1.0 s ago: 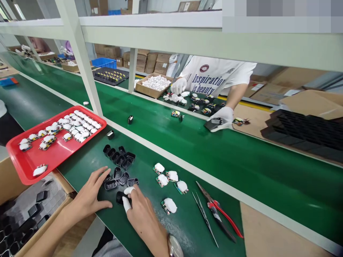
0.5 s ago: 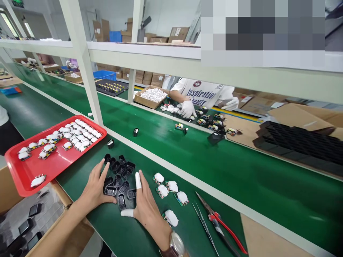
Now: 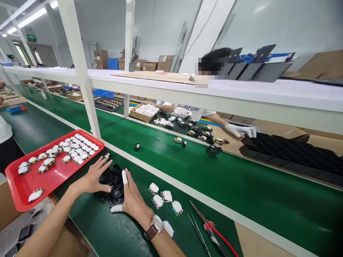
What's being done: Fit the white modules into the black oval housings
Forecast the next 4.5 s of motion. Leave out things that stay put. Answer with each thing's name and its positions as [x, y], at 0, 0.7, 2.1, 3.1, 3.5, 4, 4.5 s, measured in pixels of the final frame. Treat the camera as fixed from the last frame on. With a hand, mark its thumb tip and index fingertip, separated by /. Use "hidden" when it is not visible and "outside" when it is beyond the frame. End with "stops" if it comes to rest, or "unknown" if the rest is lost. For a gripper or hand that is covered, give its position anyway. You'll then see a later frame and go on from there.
black oval housing: hidden [139, 170] [160, 227] [162, 233] stops
white module with circuit board: [168, 228] [167, 229] [180, 236] [173, 238] [172, 236] [168, 233] [169, 234]
left hand: [112, 190]/[114, 162] [149, 176]/[145, 168] [161, 236]/[170, 214] [161, 240]/[173, 223] [165, 241]/[174, 225] [167, 244]/[176, 225] [168, 245]/[177, 228]
right hand: [113, 210]/[126, 171] [171, 241]/[171, 226] [188, 247]/[184, 227] [181, 249]/[176, 225] [184, 248]/[176, 231] [181, 251]/[178, 249] [181, 250]/[175, 232]

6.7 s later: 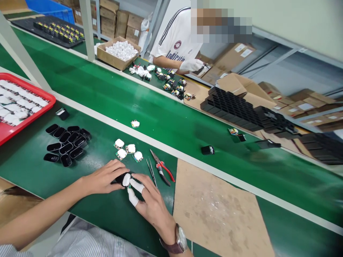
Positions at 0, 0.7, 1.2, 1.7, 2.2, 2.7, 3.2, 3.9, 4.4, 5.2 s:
black oval housing: [121, 179] [121, 179] [121, 178] [118, 178] [116, 174] [118, 174] [123, 175] [135, 113] [146, 115] [146, 115]
white module with circuit board: [126, 180] [127, 180] [125, 179] [121, 176] [119, 173] [123, 173] [125, 175] [137, 110] [147, 113] [147, 113]
white module with circuit board: [135, 124] [135, 124] [135, 124] [135, 124] [149, 154] hidden hidden [137, 177] stops
left hand: [124, 185]/[131, 173] [124, 185]/[131, 173] [124, 186]/[131, 173] [119, 180]/[131, 168] [114, 178]/[121, 178] [116, 180]/[119, 182] [119, 181]/[119, 183] [123, 115]/[120, 115] [107, 111]/[101, 108] [127, 182]/[125, 173]
right hand: [133, 188]/[129, 182] [133, 188]/[129, 182] [131, 187]/[127, 181] [150, 164]/[149, 154] [150, 156]/[148, 148] [124, 185]/[120, 174] [128, 184]/[122, 173] [136, 182]/[139, 167] [140, 183]/[139, 172] [137, 185]/[139, 173]

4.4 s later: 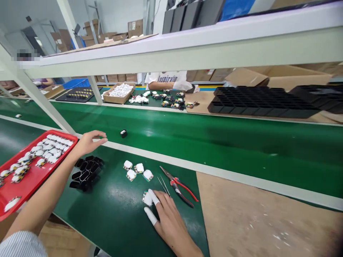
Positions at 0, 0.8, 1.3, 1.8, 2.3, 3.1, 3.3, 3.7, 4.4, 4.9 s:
black oval housing: hidden [124, 193] [123, 193] [122, 192] [124, 193] [120, 191] [120, 190] [120, 190] [118, 179] [123, 136]
white module with circuit board: [147, 198] [147, 200] [135, 198] [132, 197] [131, 195] [128, 194] [129, 192] [128, 191] [124, 174] [123, 157]
left hand: [109, 140]/[106, 139] [137, 205]/[134, 195] [132, 205]/[139, 185] [131, 203]/[138, 183] [133, 206]/[140, 184] [129, 201]/[130, 194] [130, 202]/[128, 194] [131, 202]/[131, 194] [123, 177]/[121, 180] [128, 136]/[124, 137]
right hand: [151, 206]/[148, 193] [149, 208]/[148, 193] [143, 207]/[136, 193] [141, 205]/[135, 185] [139, 208]/[135, 199] [137, 206]/[130, 196] [138, 206]/[130, 198] [139, 206]/[132, 195] [146, 202]/[141, 192] [148, 205]/[143, 197]

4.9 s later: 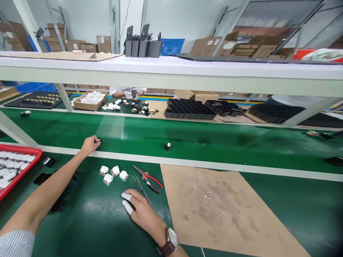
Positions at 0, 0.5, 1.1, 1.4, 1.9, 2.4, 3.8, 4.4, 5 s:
black oval housing: [99, 141] [150, 152] stops
white module with circuit board: [124, 162] [150, 150] stops
black oval housing: hidden [63, 175] [91, 193] [91, 192] [90, 191] [91, 193] [96, 175] [91, 140] [98, 145]
white module with circuit board: [124, 176] [122, 183] [120, 199] [118, 198] [107, 198] [103, 197] [102, 172] [91, 138] [96, 144]
black oval housing: hidden hidden [71, 172] [71, 172] [71, 172] [71, 172] [71, 172] [71, 172] [84, 175]
white module with circuit board: [115, 171] [115, 171] [115, 171] [115, 171] [115, 171] [115, 171] [115, 171] [115, 171] [122, 191]
left hand: [103, 141]/[99, 142] [78, 173]/[75, 171] [110, 202]/[106, 199] [107, 211]/[109, 187] [106, 204]/[110, 182] [106, 206]/[110, 182] [100, 179]/[98, 182] [93, 140]/[90, 139] [85, 179]/[86, 180]
right hand: [126, 202]/[120, 196] [122, 186]/[120, 180] [123, 205]/[118, 193] [123, 204]/[118, 192] [119, 205]/[109, 189] [116, 205]/[107, 188] [127, 201]/[121, 193] [124, 188]/[119, 177] [124, 192]/[119, 182]

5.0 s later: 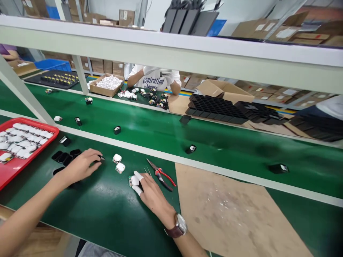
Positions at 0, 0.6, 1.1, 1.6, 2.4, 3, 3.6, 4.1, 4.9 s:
black oval housing: [99, 160] [115, 184] [115, 184] [117, 186] [117, 185] [115, 185] [120, 180] [119, 153] [130, 133]
white module with circuit board: [134, 181] [133, 188] [130, 185] [124, 186] [121, 186] [121, 183] [124, 180] [122, 149] [131, 132]
white module with circuit board: [58, 119] [58, 119] [58, 119] [58, 119] [58, 119] [58, 119] [58, 119] [58, 119] [122, 136]
left hand: [101, 164]/[101, 165] [120, 195]/[123, 175] [120, 197]/[124, 176] [122, 195]/[128, 178] [120, 192]/[127, 176] [120, 193]/[125, 191] [121, 193]/[125, 192] [116, 154]/[111, 154] [123, 138]/[126, 130]
right hand: [137, 183]/[133, 173] [137, 193]/[133, 183] [136, 193]/[135, 180] [132, 196]/[129, 180] [131, 195]/[126, 179] [129, 195]/[122, 186] [130, 196]/[125, 184] [141, 198]/[137, 184] [123, 174]/[122, 165]

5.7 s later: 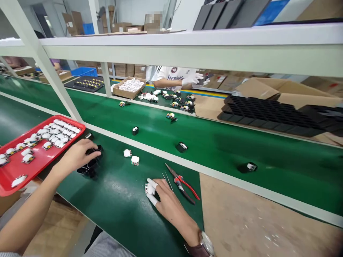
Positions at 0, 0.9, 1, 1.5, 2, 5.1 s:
black oval housing: [96, 151] [136, 180] [136, 180] [136, 181] [137, 182] hidden
left hand: [101, 151]/[97, 148] [143, 197]/[144, 176] [140, 196]/[144, 170] [134, 183]/[146, 175] [138, 188]/[145, 169] unknown
right hand: [152, 192]/[147, 181] [156, 201]/[151, 191] [155, 200]/[151, 191] [153, 191]/[148, 180] [151, 195]/[146, 182] unknown

